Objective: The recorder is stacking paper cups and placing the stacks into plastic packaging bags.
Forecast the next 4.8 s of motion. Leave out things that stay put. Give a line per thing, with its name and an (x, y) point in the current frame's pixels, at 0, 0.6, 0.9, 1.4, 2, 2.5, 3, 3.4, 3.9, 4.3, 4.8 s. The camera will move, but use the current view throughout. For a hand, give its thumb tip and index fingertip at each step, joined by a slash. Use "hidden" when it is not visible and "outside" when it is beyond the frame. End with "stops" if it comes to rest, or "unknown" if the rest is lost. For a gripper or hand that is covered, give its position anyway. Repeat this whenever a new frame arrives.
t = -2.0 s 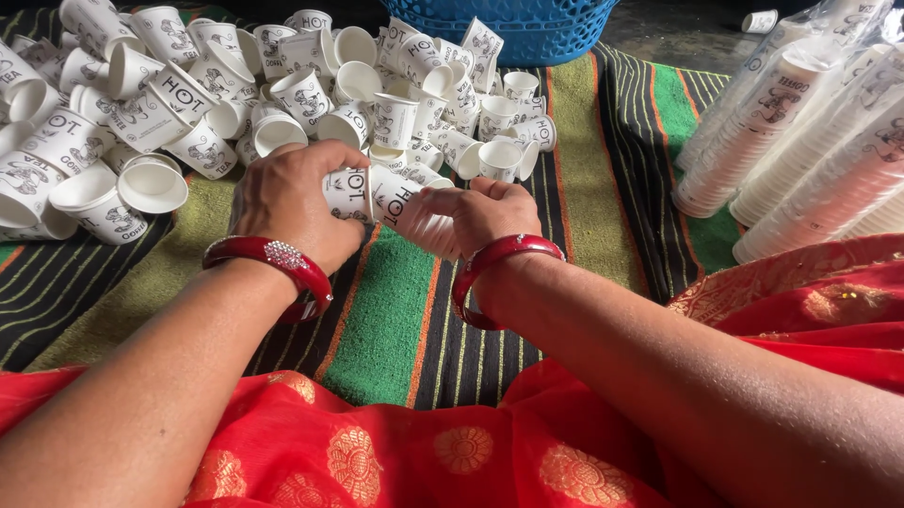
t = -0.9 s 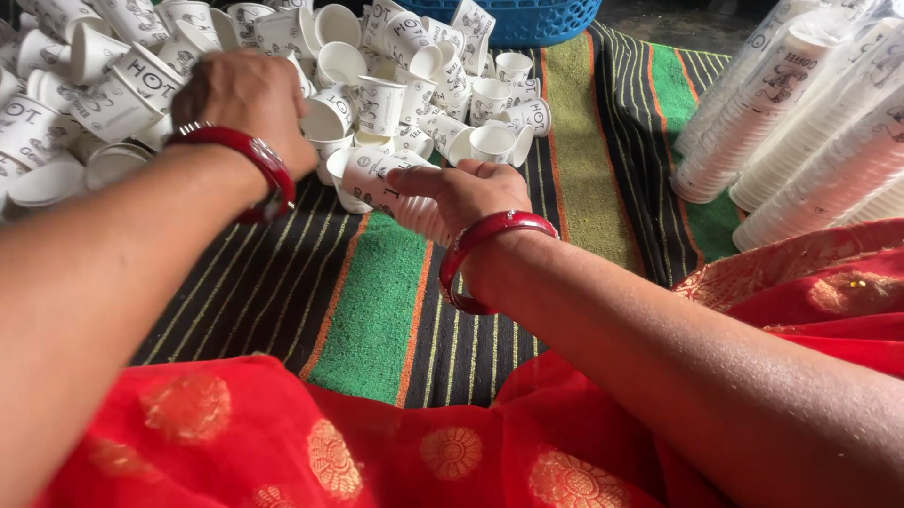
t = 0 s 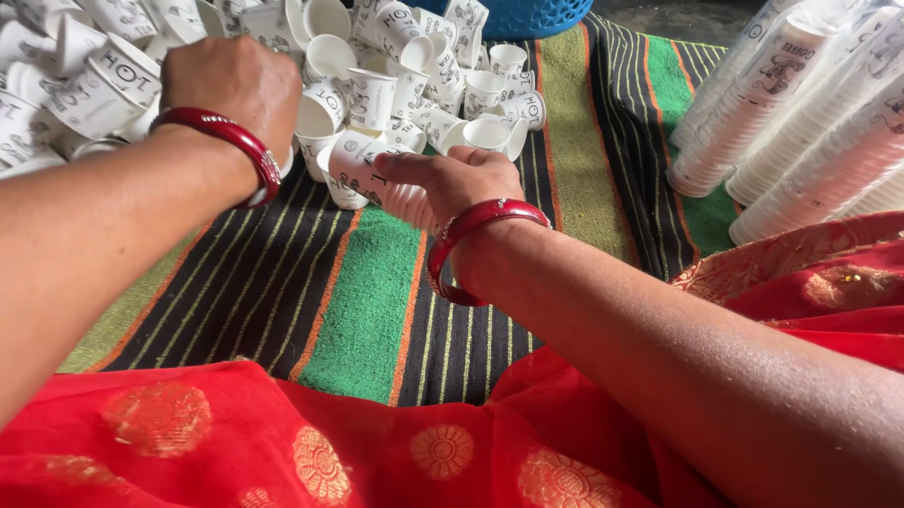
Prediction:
stack of nested paper cups: (391, 183) (391, 176) (388, 179) (382, 185) (371, 195) (362, 192) (355, 196) (362, 191) stops
white printed paper cup: (282, 152) (302, 187) (290, 157) (296, 155) (319, 173) hidden hidden hidden hidden hidden hidden
white printed paper cup: hidden hidden hidden hidden hidden (229, 170) (244, 176) (267, 148) (243, 77) (265, 85) (268, 99)
left hand: (256, 107)/(255, 103) (294, 185)/(254, 158) (304, 150)/(257, 141) (321, 130)/(281, 127) (327, 128)/(311, 126) (236, 189)/(180, 151) (236, 172)/(213, 151) (245, 179)/(248, 117) (284, 118)/(198, 74) (316, 87)/(249, 70) (315, 101)/(249, 101)
right hand: (382, 160)/(411, 174) (383, 149)/(410, 151) (374, 150)/(397, 154) (366, 155)/(389, 155) (359, 161)/(390, 164) (355, 162)/(387, 163) (351, 165)/(394, 162) (355, 163)/(398, 159) (351, 152)/(390, 152) (351, 155)/(383, 157) (355, 160)/(379, 160)

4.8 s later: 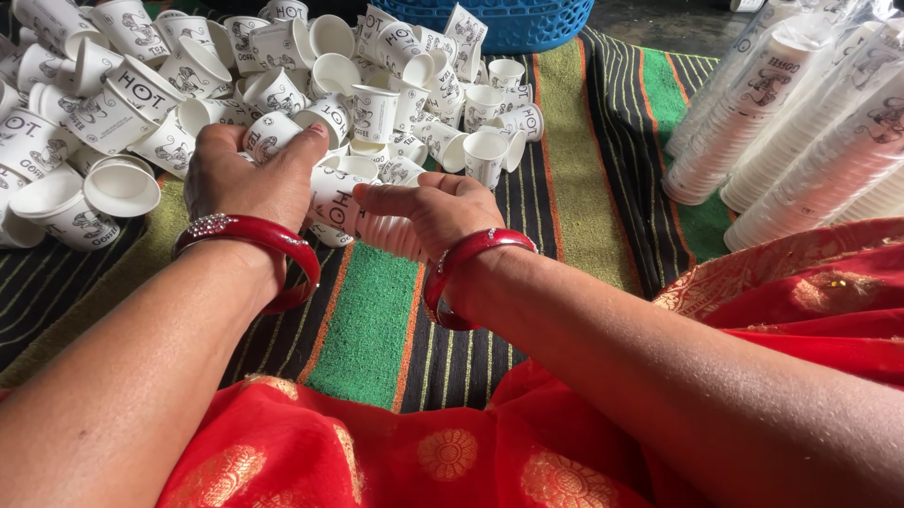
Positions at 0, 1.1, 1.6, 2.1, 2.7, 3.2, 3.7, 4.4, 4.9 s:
stack of nested paper cups: (370, 216) (378, 203) (379, 201) (373, 205) (364, 198) (243, 198) (307, 242) (329, 266) (407, 255)
white printed paper cup: (332, 233) (327, 216) (287, 188) (292, 184) hidden hidden hidden hidden hidden
white printed paper cup: hidden hidden hidden hidden hidden (403, 197) (403, 197) (411, 194) (486, 193)
left hand: (323, 139)/(259, 138) (335, 217)/(298, 161) (297, 195)/(236, 169) (294, 140)/(292, 153) (342, 140)/(348, 158) (255, 186)/(260, 173) (335, 249)/(325, 223) (356, 277)/(349, 247) (416, 272)/(378, 265)
right hand: (361, 193)/(383, 190) (377, 175)/(401, 186) (379, 177)/(396, 186) (376, 180)/(398, 194) (397, 158)/(378, 160) (383, 196)/(367, 198) (405, 244)/(402, 165) (400, 227)/(440, 181) (492, 185)/(497, 172)

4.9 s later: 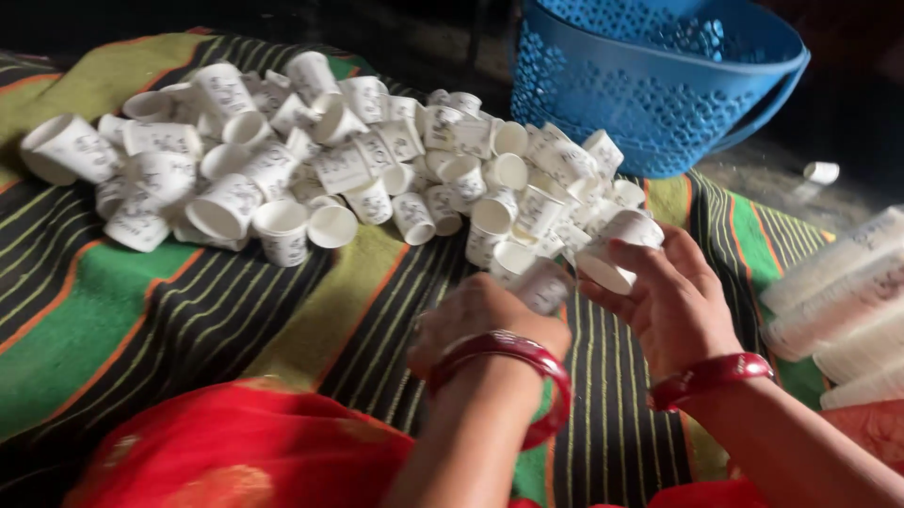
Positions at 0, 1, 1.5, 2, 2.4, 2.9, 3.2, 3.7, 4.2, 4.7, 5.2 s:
stack of nested paper cups: (525, 301) (437, 282) (390, 315) (416, 236) (427, 232) (405, 192) (420, 209) (423, 224) (430, 218) (425, 223) (422, 227)
white printed paper cup: (619, 251) (478, 222) (406, 237) (439, 160) (446, 185) (416, 135) hidden hidden hidden hidden hidden
white printed paper cup: (614, 217) (614, 217) (614, 217) (614, 217) hidden hidden hidden (593, 168) (512, 121) (473, 100) (448, 129)
left hand: (537, 322)/(489, 302) (456, 316)/(427, 263) (435, 317)/(381, 282) (458, 238)/(404, 217) (480, 241)/(420, 223) (450, 195)/(407, 186) (462, 217)/(411, 204) (470, 229)/(425, 218) (478, 220)/(423, 220) (468, 230)/(422, 226) (472, 223)/(421, 216)
right hand: (626, 243)/(624, 225) (463, 204)/(476, 214) (377, 251)/(406, 234) (410, 177)/(447, 141) (451, 171)/(476, 163) (440, 87)/(454, 115) (521, 173)/(571, 106) (560, 242)/(581, 178) (490, 125)/(535, 127) (470, 74)/(479, 101) (436, 125)/(454, 126)

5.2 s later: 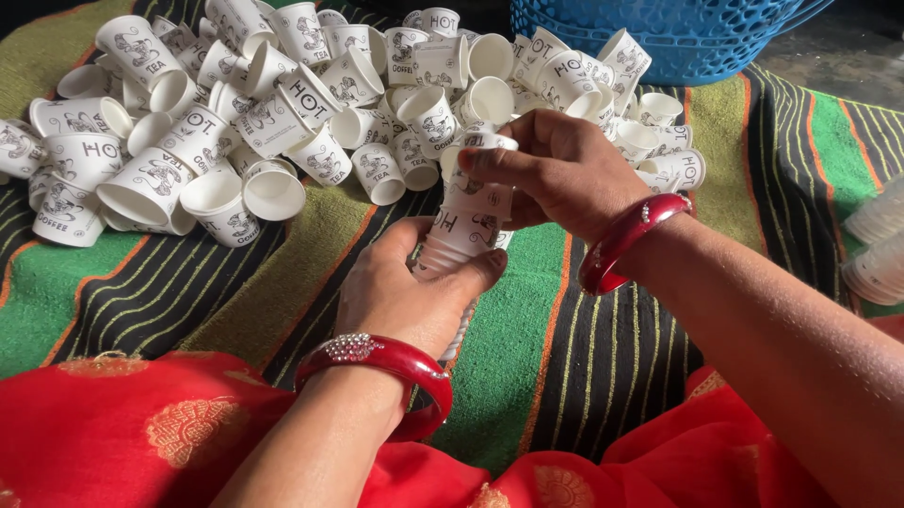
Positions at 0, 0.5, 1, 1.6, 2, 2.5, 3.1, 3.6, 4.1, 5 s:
stack of nested paper cups: (455, 257) (454, 251) (456, 241) stops
white printed paper cup: (482, 172) (472, 200) hidden hidden hidden hidden hidden hidden hidden hidden
white printed paper cup: hidden hidden hidden (545, 163) (545, 122) (517, 140) (480, 179) hidden hidden hidden
white printed paper cup: hidden hidden hidden hidden hidden hidden hidden (517, 203) (517, 205) (524, 115)
left hand: (504, 255)/(454, 244) (501, 259)/(449, 244) (504, 248)/(449, 242) (510, 252)/(455, 249) (512, 256)/(463, 260) (510, 265)/(465, 259) (502, 257)/(457, 248) (504, 253)/(441, 234) (505, 256)/(444, 238) (505, 257)/(455, 252)
right hand: (469, 161)/(487, 155) (456, 195)/(477, 181) (485, 130)/(497, 164) (523, 200)/(533, 155) (502, 162)/(551, 105) (509, 127)/(499, 129) (495, 124)/(497, 156) (490, 230)/(503, 187) (486, 228)/(508, 167) (521, 123)/(559, 132)

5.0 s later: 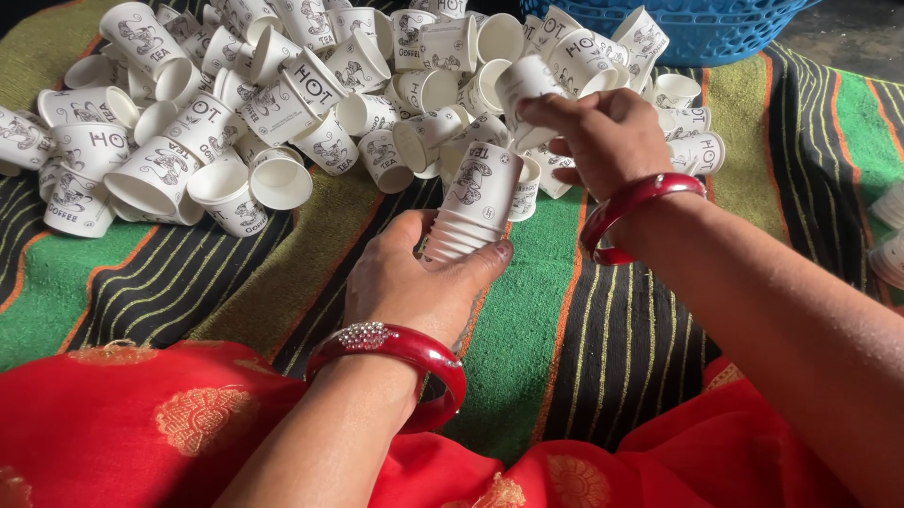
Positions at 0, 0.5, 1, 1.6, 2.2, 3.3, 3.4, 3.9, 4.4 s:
white printed paper cup: (533, 99) (531, 107) (507, 141) hidden hidden hidden hidden hidden hidden
white printed paper cup: (523, 193) (523, 193) (523, 193) (523, 193) (522, 193) (563, 130) (558, 114) (503, 147) (492, 148)
right hand: (529, 107)/(569, 116) (512, 105)/(545, 82) (479, 135)/(488, 134) (511, 95)/(515, 125) (506, 219)/(529, 176) (539, 131)/(556, 107) (540, 108)/(549, 97) (487, 157)/(481, 135) (487, 135)/(487, 137)

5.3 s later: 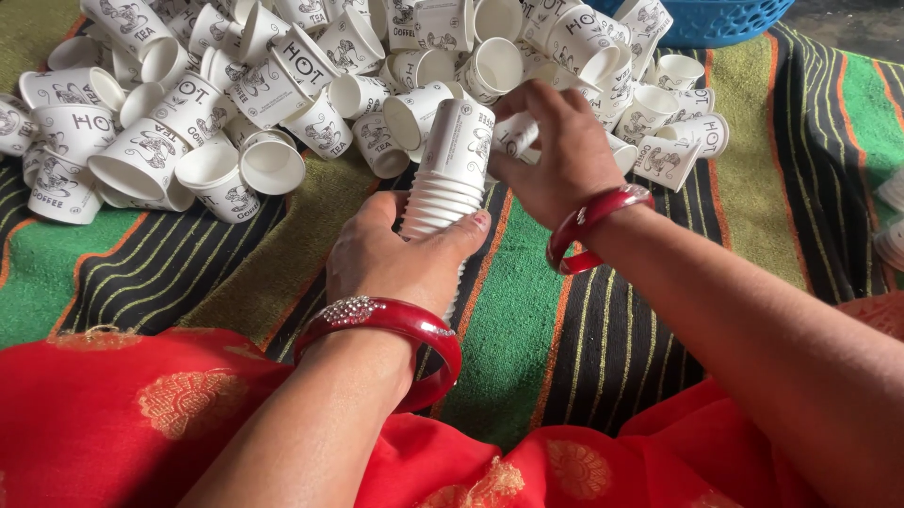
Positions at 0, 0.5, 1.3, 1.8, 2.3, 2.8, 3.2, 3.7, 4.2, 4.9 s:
stack of nested paper cups: (445, 198) (447, 200) (445, 194) (439, 195) (441, 196) (444, 195) (451, 203) (456, 204) (458, 200) (463, 200)
white printed paper cup: (516, 134) (507, 109) hidden hidden hidden hidden hidden hidden hidden hidden
white printed paper cup: hidden hidden hidden hidden (521, 128) (548, 80) (535, 89) (497, 110) hidden hidden
left hand: (488, 217)/(424, 212) (485, 228)/(424, 216) (484, 229)/(428, 214) (481, 217)/(415, 212) (481, 220)/(415, 215) (484, 219)/(421, 216) (487, 238)/(429, 226) (492, 247)/(438, 226) (493, 242)/(436, 224) (496, 243)/(434, 220)
right hand: (487, 165)/(502, 111) (490, 88)/(493, 74) (567, 39)/(491, 23) (485, 220)/(484, 198) (498, 167)/(512, 88) (541, 51)/(550, 101) (553, 43)/(546, 77) (510, 76)/(502, 96) (533, 115)/(566, 101) (592, 160)/(615, 148)

